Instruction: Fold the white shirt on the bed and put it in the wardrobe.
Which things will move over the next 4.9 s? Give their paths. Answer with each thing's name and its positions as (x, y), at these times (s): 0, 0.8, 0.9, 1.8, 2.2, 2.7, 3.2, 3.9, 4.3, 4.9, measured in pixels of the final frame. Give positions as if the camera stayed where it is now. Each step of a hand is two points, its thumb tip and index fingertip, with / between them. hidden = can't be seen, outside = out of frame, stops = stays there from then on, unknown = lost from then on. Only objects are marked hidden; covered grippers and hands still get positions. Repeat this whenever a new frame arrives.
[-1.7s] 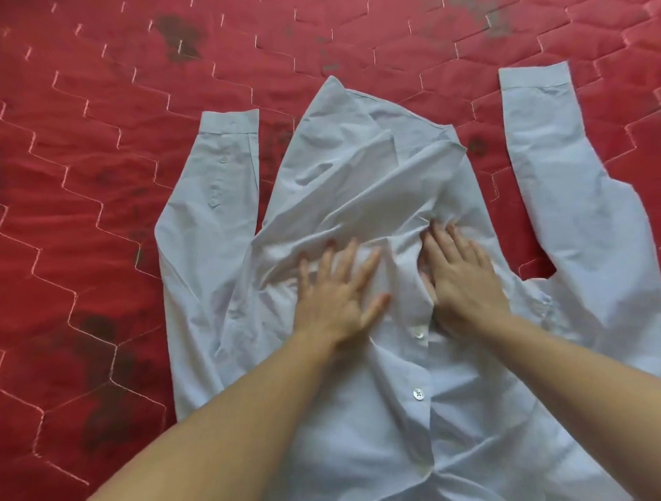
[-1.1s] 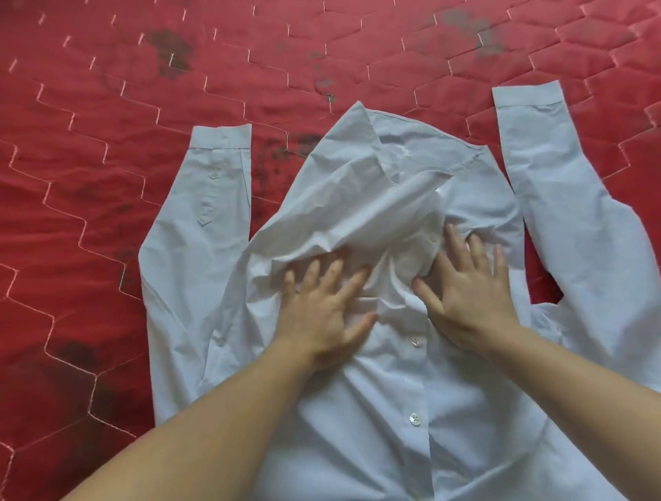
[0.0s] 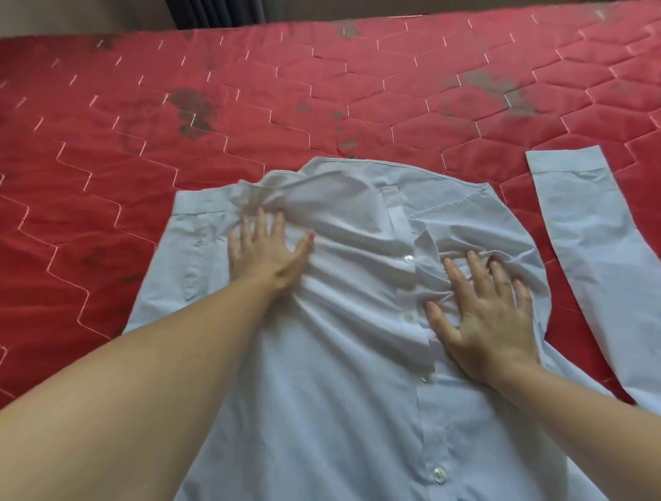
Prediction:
white button-up shirt: (393, 424) (383, 418) (386, 412) (377, 451) outside outside (414, 470) outside (418, 494) outside
left hand: (308, 232)/(279, 207) (376, 304)/(354, 258) (375, 300)/(354, 255) (572, 435)/(553, 379) outside outside/(648, 479) (461, 437)/(401, 370) outside/(628, 489) outside outside
right hand: (431, 303)/(446, 261) (448, 210)/(460, 183) (453, 197)/(473, 171) (654, 423)/(637, 401) outside outside/(604, 462) (505, 396)/(531, 376) outside outside outside/(567, 492)

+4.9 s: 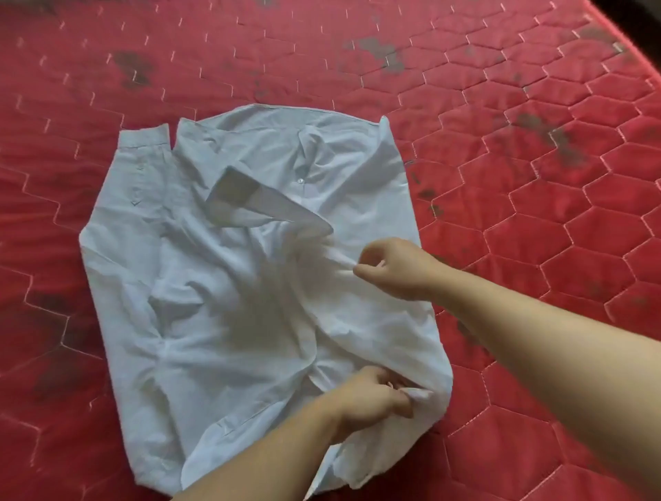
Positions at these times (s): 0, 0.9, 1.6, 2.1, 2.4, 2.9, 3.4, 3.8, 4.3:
left hand: (411, 416)/(427, 401) (279, 287)/(279, 254) (274, 229)/(265, 210) (268, 176)/(269, 170) (239, 141)/(214, 135) (342, 290)/(344, 256) (402, 371)/(379, 422) (406, 413)/(401, 410) (401, 442)/(403, 419)
right hand: (353, 268)/(359, 272) (275, 245)/(277, 225) (297, 183)/(286, 192) (282, 190)/(278, 212) (277, 137)/(283, 147) (367, 278)/(387, 285) (407, 307)/(419, 313) (431, 318)/(428, 306) (399, 279)/(402, 283)

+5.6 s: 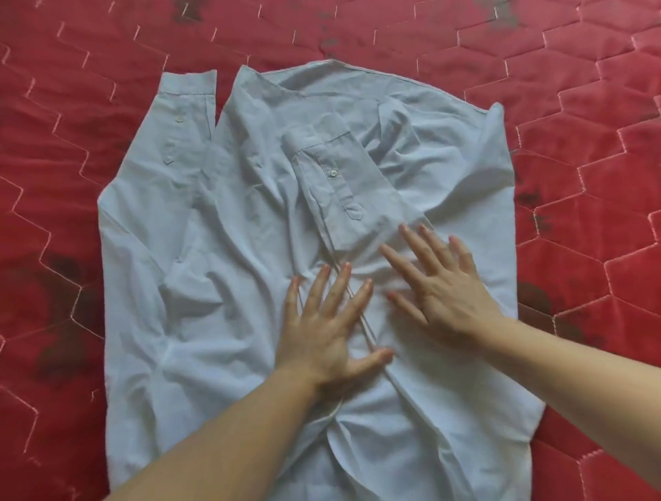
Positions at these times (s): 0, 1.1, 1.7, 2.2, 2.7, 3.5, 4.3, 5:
white button-up shirt: (325, 305) (322, 358) (315, 401) (307, 403) (320, 409) (321, 406) (317, 449) (284, 377)
left hand: (390, 348)/(368, 278) outside outside outside outside outside outside (134, 365)/(152, 360)
right hand: (387, 290)/(383, 244) outside outside outside outside outside outside outside

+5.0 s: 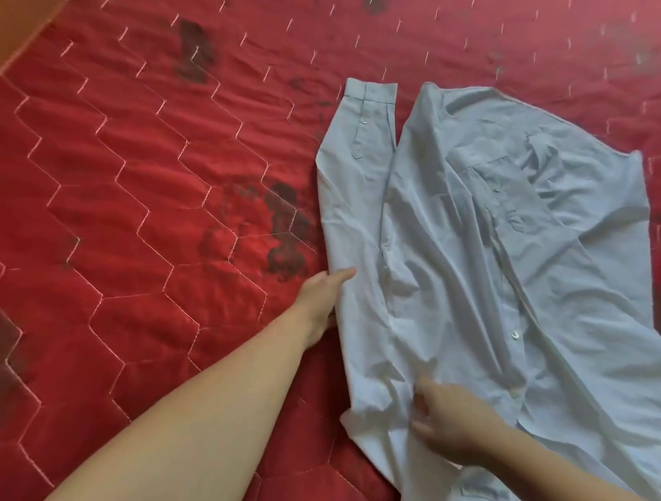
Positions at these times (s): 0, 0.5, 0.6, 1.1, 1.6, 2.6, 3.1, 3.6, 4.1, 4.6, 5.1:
white button-up shirt: (491, 300) (501, 281) (501, 280) (501, 282) (496, 288) (530, 309) (524, 295) (519, 292) (521, 291) (513, 291) (506, 259)
left hand: (357, 273)/(358, 275) (308, 203)/(321, 227) (309, 198)/(336, 219) (295, 165)/(331, 183) (283, 188)/(304, 212) (481, 331)/(503, 301) (385, 275)/(382, 282) (386, 265)/(381, 281) (386, 262)/(367, 284) (463, 214)/(467, 191) (429, 177)/(405, 148)
right hand: (410, 414)/(422, 407) (406, 397)/(416, 393) (406, 393)/(416, 391) (409, 390)/(419, 391) (409, 390)/(416, 386) (513, 312)/(555, 268) (619, 245)/(608, 226) (608, 253)/(593, 222) (608, 190)/(585, 183) (554, 194)/(562, 166) (513, 165)/(524, 141)

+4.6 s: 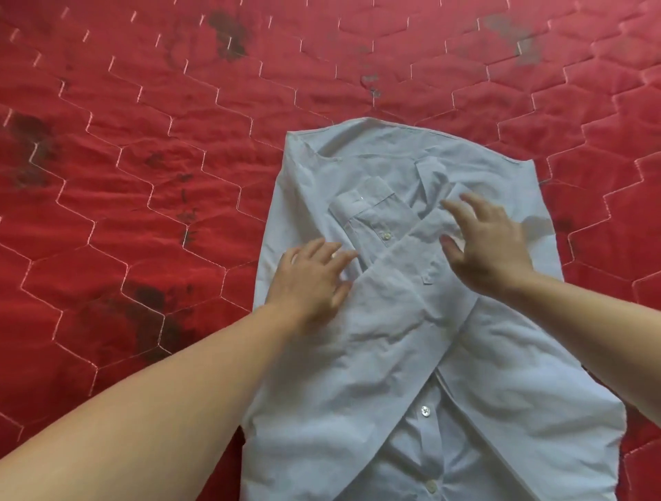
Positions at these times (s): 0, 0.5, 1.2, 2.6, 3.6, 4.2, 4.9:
white button-up shirt: (418, 356) (406, 319) (402, 292) (416, 410) (423, 335) (409, 284) (397, 251)
left hand: (350, 277)/(353, 247) (309, 240)/(283, 208) (305, 235)/(276, 210) outside (323, 283)/(333, 298) (286, 240)/(276, 255) (342, 282)/(328, 241)
right hand: (443, 233)/(446, 198) (395, 208)/(406, 174) (392, 157)/(397, 117) outside (535, 321)/(522, 320) (516, 240)/(517, 256) (429, 268)/(432, 231)

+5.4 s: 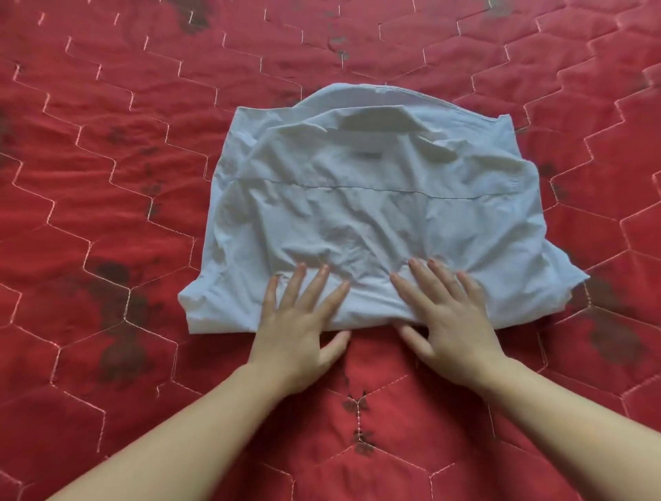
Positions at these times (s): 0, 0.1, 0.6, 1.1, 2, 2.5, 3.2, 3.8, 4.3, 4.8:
white button-up shirt: (372, 217) (373, 219) (375, 329) (376, 345) (244, 330) (257, 328) (264, 404) (232, 349) (271, 284) (286, 270)
left hand: (346, 330)/(344, 280) (337, 321)/(346, 278) outside/(343, 451) (453, 403)/(443, 382) (162, 401)/(158, 391) (192, 423)/(200, 410) outside (147, 425)/(115, 437) (194, 258)/(212, 276) (205, 239)/(208, 273)
right hand: (398, 322)/(396, 279) (408, 316)/(398, 283) (428, 499)/(433, 436) (551, 367)/(550, 377) (259, 475)/(273, 433) (346, 429)/(339, 419) outside/(363, 474) (340, 373)/(341, 380) (342, 244)/(338, 260) (348, 214)/(355, 241)

